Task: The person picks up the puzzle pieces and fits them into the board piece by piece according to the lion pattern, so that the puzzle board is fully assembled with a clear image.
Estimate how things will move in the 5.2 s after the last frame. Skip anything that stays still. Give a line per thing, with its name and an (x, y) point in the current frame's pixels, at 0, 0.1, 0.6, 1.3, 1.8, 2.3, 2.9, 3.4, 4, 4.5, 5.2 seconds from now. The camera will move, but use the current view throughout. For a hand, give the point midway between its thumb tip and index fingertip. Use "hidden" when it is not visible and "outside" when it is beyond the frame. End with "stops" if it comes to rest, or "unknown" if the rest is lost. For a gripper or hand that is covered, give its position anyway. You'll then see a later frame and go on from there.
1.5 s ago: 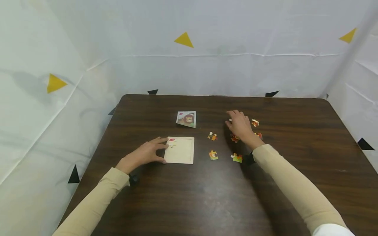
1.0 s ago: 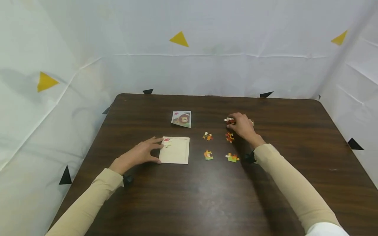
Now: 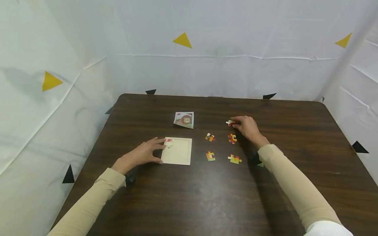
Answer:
white and brown puzzle piece: (232, 123) (230, 123) (229, 121) (218, 117) (210, 121) (196, 130) (188, 136) (181, 142) (176, 142) stops
right hand: (231, 122) (231, 122) (230, 122) (219, 120) (211, 124) (198, 133) (191, 139) (184, 142) (180, 144) stops

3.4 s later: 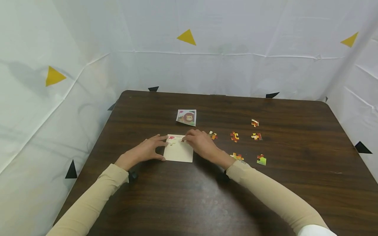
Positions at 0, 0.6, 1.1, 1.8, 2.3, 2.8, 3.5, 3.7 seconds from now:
right hand: (187, 140) (182, 142) (181, 142) (181, 142) (182, 142) (181, 142) (187, 136) (194, 131)

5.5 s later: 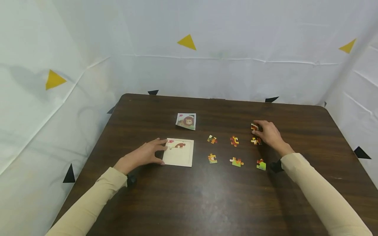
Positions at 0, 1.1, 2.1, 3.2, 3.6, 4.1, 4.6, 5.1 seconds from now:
brown and cream corner puzzle piece: (255, 127) (253, 125) (235, 126) (204, 139) (191, 143) (187, 143) stops
right hand: (252, 126) (250, 125) (233, 129) (204, 141) (192, 145) (188, 145) stops

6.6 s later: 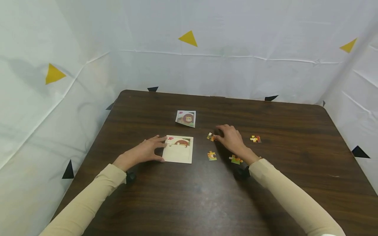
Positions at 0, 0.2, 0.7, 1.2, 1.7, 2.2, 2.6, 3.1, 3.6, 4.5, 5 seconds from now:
green, white and orange puzzle piece: (211, 137) (211, 137) (211, 137) (211, 136) (209, 135) (203, 131) (198, 132) (184, 138) (176, 143) (169, 148) (169, 148)
right hand: (215, 131) (215, 134) (210, 137) (211, 136) (211, 134) (205, 132) (200, 133) (186, 140) (179, 143) (173, 148) (174, 149)

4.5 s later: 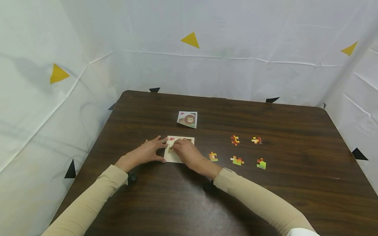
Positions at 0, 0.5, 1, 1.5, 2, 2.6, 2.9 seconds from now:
right hand: (175, 148) (176, 150) (175, 150) (177, 149) (176, 150) (174, 147) (184, 142)

